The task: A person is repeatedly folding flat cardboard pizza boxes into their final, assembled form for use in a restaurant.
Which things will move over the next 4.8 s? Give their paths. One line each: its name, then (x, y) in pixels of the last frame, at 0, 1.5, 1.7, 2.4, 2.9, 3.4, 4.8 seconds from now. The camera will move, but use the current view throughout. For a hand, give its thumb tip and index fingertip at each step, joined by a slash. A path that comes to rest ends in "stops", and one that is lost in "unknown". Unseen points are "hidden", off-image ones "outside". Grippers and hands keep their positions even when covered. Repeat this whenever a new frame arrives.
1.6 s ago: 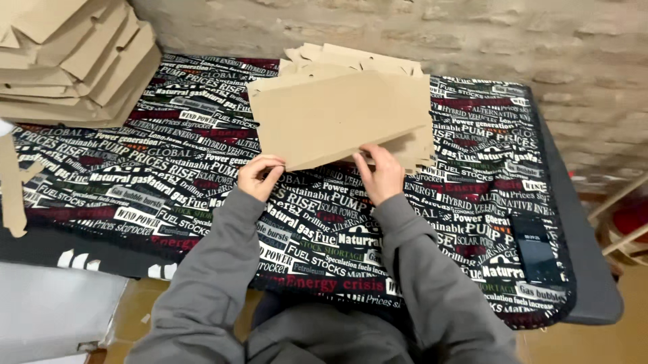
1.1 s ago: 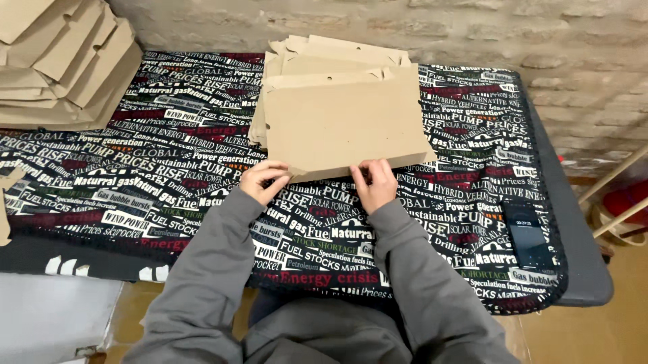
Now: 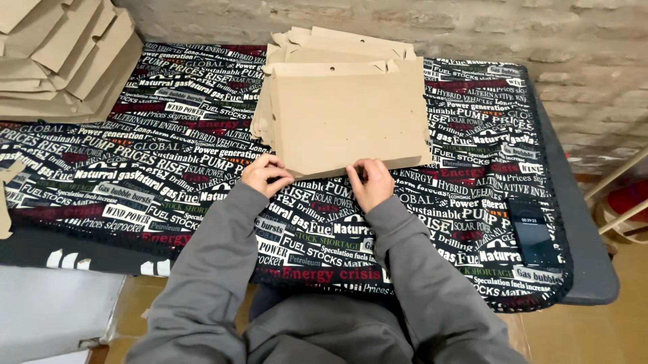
cardboard pizza box lid: (349, 119) (333, 117) (337, 111) (344, 112) (345, 111) (344, 112) (314, 114)
left hand: (291, 177)/(290, 175) (291, 172)/(276, 159) (284, 182)/(270, 153) (275, 161)/(273, 159) (295, 169)/(287, 156) (289, 162)/(286, 161) (243, 167)/(243, 153)
right hand: (347, 168)/(355, 169) (349, 176)/(349, 157) (362, 170)/(354, 159) (369, 170)/(362, 163) (365, 174)/(355, 168) (352, 171)/(349, 160) (370, 168)/(380, 161)

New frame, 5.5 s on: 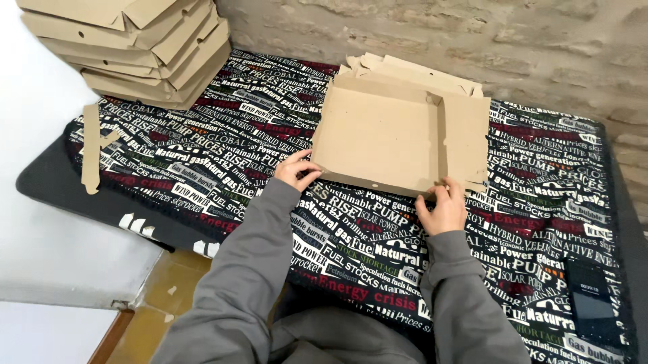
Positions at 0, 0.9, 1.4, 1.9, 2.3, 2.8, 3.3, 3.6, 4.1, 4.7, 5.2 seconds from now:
cardboard pizza box lid: (380, 136) (377, 130) (302, 116) (229, 130) stops
cardboard pizza box base: (466, 140) (466, 140) (466, 140) (466, 140) (466, 140) (418, 133) (416, 140) (420, 141) (412, 142) (396, 201) (381, 215)
left hand: (319, 171)/(319, 167) (324, 171)/(318, 164) (258, 174)/(247, 171) (156, 160)/(147, 148) (315, 151)/(314, 140) (351, 148)/(354, 147) (355, 175)/(355, 174) (364, 184)/(364, 182) (349, 178)/(346, 172) (295, 220)/(293, 217) (287, 236)/(283, 232)
right hand: (421, 197)/(431, 192) (417, 193)/(444, 174) (421, 190)/(440, 175) (409, 198)/(422, 180) (409, 198)/(419, 182) (419, 194)/(427, 177) (417, 189)/(426, 189) (412, 192)/(423, 191) (436, 187)/(435, 186) (522, 176)/(498, 164) (488, 179)/(480, 173)

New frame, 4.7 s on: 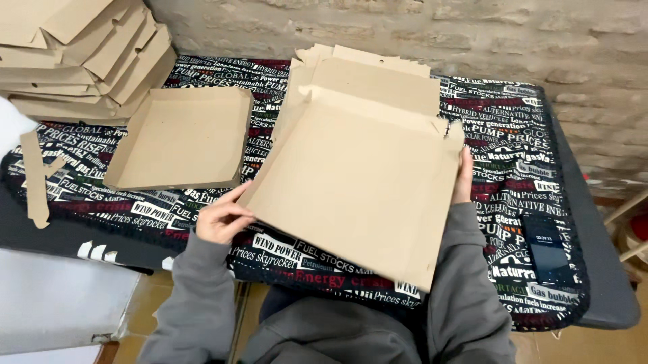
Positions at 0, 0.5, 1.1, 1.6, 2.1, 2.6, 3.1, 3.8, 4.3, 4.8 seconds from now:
cardboard pizza box base: (354, 184) (343, 200) (346, 201) (340, 117) (354, 118) (364, 126) (367, 127) (369, 128) (353, 135) (354, 136)
left hand: (257, 217)/(254, 215) (251, 235)/(246, 231) (262, 239)/(258, 237) (317, 165)/(310, 164) (370, 189)/(375, 168) (286, 155)/(285, 137) (278, 155)/(290, 144) (303, 154)/(300, 153) (274, 149)/(269, 140) (235, 169)/(228, 172)
right hand: (464, 143)/(443, 135) (439, 150)/(432, 146) (451, 151)/(436, 143) (434, 154)/(413, 153) (400, 161)/(413, 152) (435, 156)/(433, 151) (439, 160)/(438, 157) (434, 157)/(430, 158) (429, 161)/(424, 156) (427, 156)/(423, 162)

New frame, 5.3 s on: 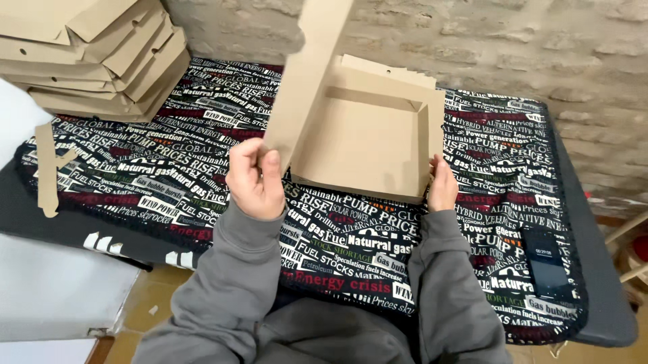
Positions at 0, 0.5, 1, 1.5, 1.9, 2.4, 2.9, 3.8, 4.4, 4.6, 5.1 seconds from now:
cardboard pizza box lid: (307, 76) (390, 105) (367, 134) (362, 133) (351, 125) (306, 175) (304, 175) (327, 182) (288, 110) (213, 50) (44, 14)
cardboard pizza box base: (362, 142) (364, 185) hidden hidden hidden hidden hidden hidden hidden hidden hidden
left hand: (267, 151)/(266, 145) (302, 139)/(305, 141) (304, 161)/(288, 159) (308, 173)/(294, 166) (266, 133)/(275, 137) (206, 116)/(230, 110) (204, 131)/(234, 116) (243, 134)/(244, 129) (182, 118)/(181, 116) (124, 94)/(119, 103) (23, 24)/(2, 51)
right hand: (443, 162)/(436, 155) (452, 161)/(448, 159) (428, 175)/(431, 177) (427, 166)/(430, 169) (422, 166)/(419, 161) (380, 176)/(382, 177) (380, 172)/(381, 174) (404, 177)/(398, 171) (415, 168)/(402, 166) (409, 171)/(399, 168) (402, 174)/(392, 172)

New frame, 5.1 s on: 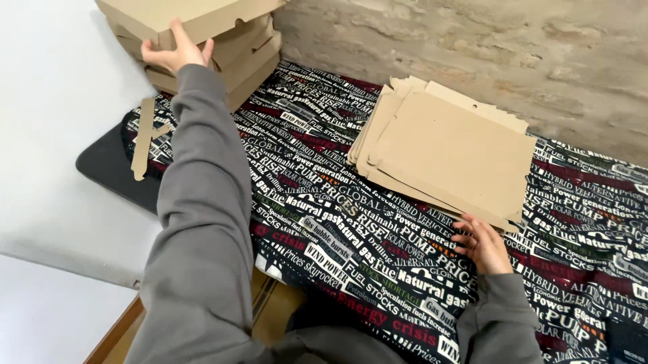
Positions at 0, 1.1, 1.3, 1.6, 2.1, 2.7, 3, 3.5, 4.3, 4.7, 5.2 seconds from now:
cardboard pizza box lid: (187, 12) outside (174, 2) (174, 2) (174, 2) hidden hidden hidden hidden hidden hidden
cardboard pizza box lid: (454, 154) (454, 154) (454, 154) (456, 155) (453, 162) (448, 171) (451, 172) (443, 164) (437, 148) (430, 158) (413, 164)
left hand: (173, 21)/(150, 39) outside (342, 104)/(338, 92) (371, 163)/(374, 156) (383, 174)/(384, 172) (380, 202)/(380, 198) (382, 210)/(382, 203) (375, 195)/(372, 191) (359, 181)/(357, 178) (348, 172)/(343, 161) (418, 245)/(417, 226)
right hand: (475, 221)/(462, 216) (456, 235)/(451, 224) (457, 234)/(452, 223) (456, 230)/(454, 219) (471, 221)/(482, 210) (453, 226)/(464, 235) (447, 226)/(459, 237) (446, 227)/(459, 217) (503, 218)/(510, 213) (475, 223)/(485, 207) (430, 235)/(429, 228)

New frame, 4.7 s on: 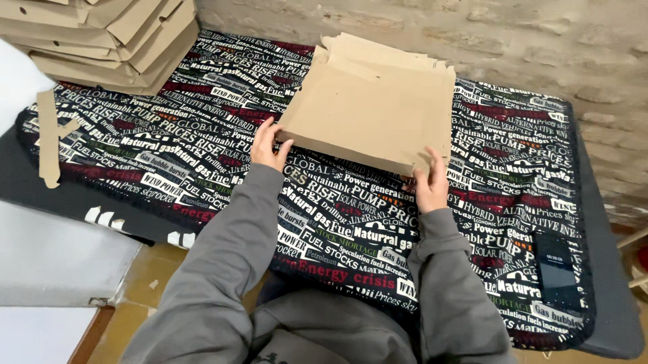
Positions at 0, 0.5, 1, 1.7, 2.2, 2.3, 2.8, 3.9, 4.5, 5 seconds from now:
cardboard pizza box lid: (367, 113) (350, 121) (360, 124) (365, 123) (363, 122) (363, 123) (292, 90) (203, 102) stops
cardboard pizza box base: hidden (426, 89) (426, 89) (426, 89) (426, 89) (426, 89) (426, 89) (383, 115) (385, 122) (386, 121)
left hand: (290, 141)/(283, 129) (366, 200)/(363, 181) (366, 202)/(359, 202) (366, 200)/(360, 198) (366, 198)/(357, 186) (364, 198)/(354, 190) (313, 165)/(303, 167) (318, 138)/(319, 137) (331, 168)/(330, 166) (331, 169)/(328, 165)
right hand: (415, 169)/(423, 152) (377, 188)/(376, 182) (378, 186)/(381, 185) (380, 184)/(382, 186) (377, 188)/(372, 186) (377, 188)/(371, 183) (389, 178)/(399, 153) (392, 172)/(399, 159) (393, 171)/(400, 173) (396, 171)/(399, 167)

